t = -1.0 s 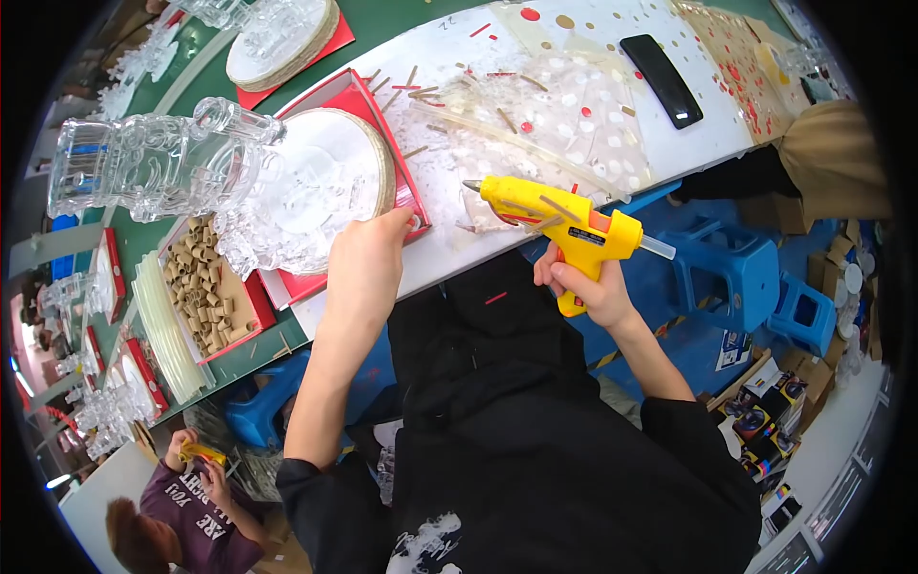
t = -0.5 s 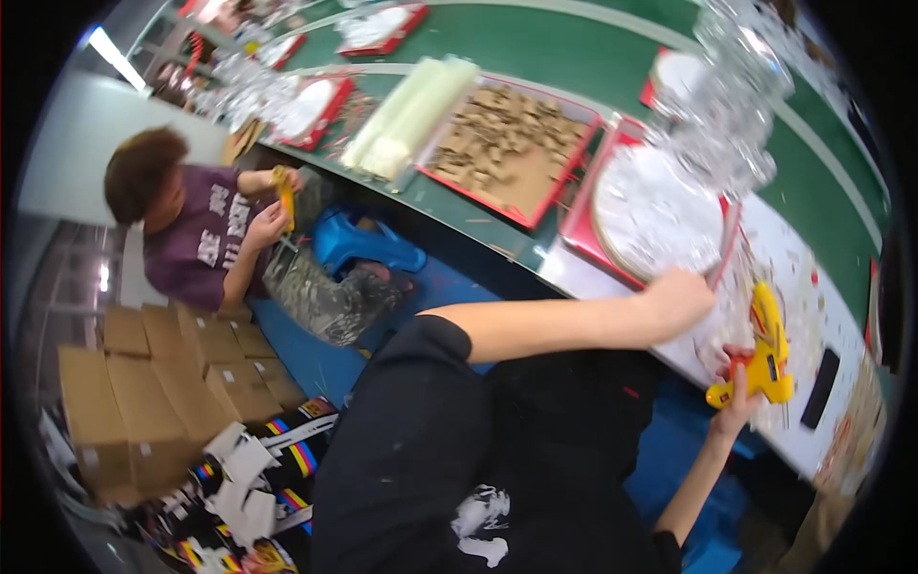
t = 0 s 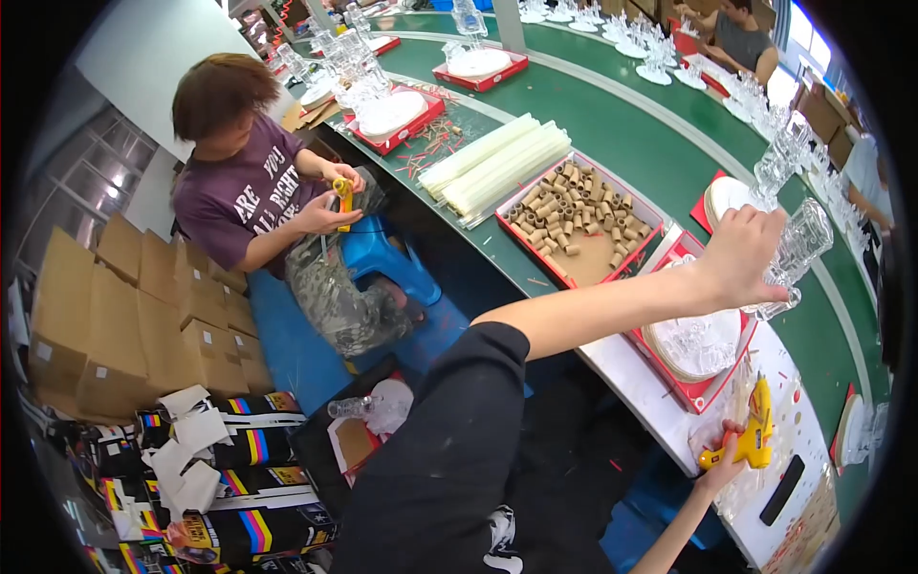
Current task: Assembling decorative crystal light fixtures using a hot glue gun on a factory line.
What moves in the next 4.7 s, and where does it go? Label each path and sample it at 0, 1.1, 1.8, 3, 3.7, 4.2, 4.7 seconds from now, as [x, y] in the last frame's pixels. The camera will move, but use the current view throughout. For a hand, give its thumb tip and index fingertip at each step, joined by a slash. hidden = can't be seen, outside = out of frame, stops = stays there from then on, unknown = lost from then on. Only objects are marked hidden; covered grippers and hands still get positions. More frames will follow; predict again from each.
yellow hot glue gun: [755, 430] [748, 444] [763, 441] [751, 449] [787, 442] [786, 386] [750, 379]
crystal light fixture with round base on red tray: [717, 298] [656, 110] [634, 128] stops
empty red cardboard tray: hidden hidden hidden [348, 434] [348, 434] [331, 442] [326, 448]
left hand: [780, 301]/[775, 219] [689, 78]/[676, 30] [468, 330]/[473, 332] [450, 380]/[455, 382] [373, 453]/[388, 464] [353, 462]/[366, 461] [331, 459]/[341, 454]
right hand: [734, 432]/[736, 424] [726, 441]/[736, 435] [738, 440]/[739, 430] [725, 458]/[733, 443] [781, 439]/[780, 425] [767, 386]/[766, 370] [737, 380]/[738, 365]

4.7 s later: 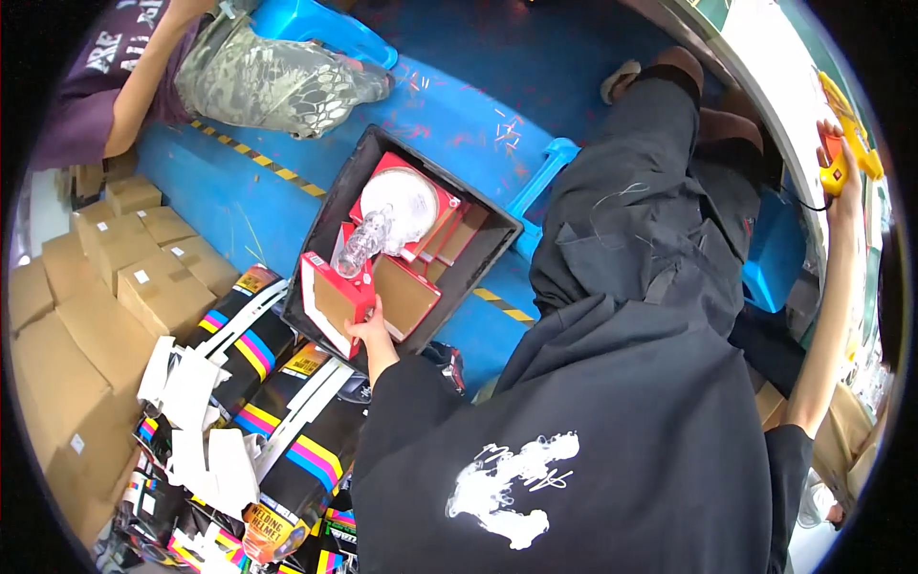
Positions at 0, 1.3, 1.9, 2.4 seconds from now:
yellow hot glue gun: [849, 141] [852, 163] [838, 149] [832, 161]
empty red cardboard tray: [334, 304] [346, 288] [336, 378] hidden
left hand: [343, 315]/[349, 301] [353, 304]/[368, 290] [337, 387]/[338, 377] unknown
right hand: [840, 135]/[832, 121] [841, 158]/[834, 145] [832, 144]/[825, 135] [825, 154]/[820, 144]

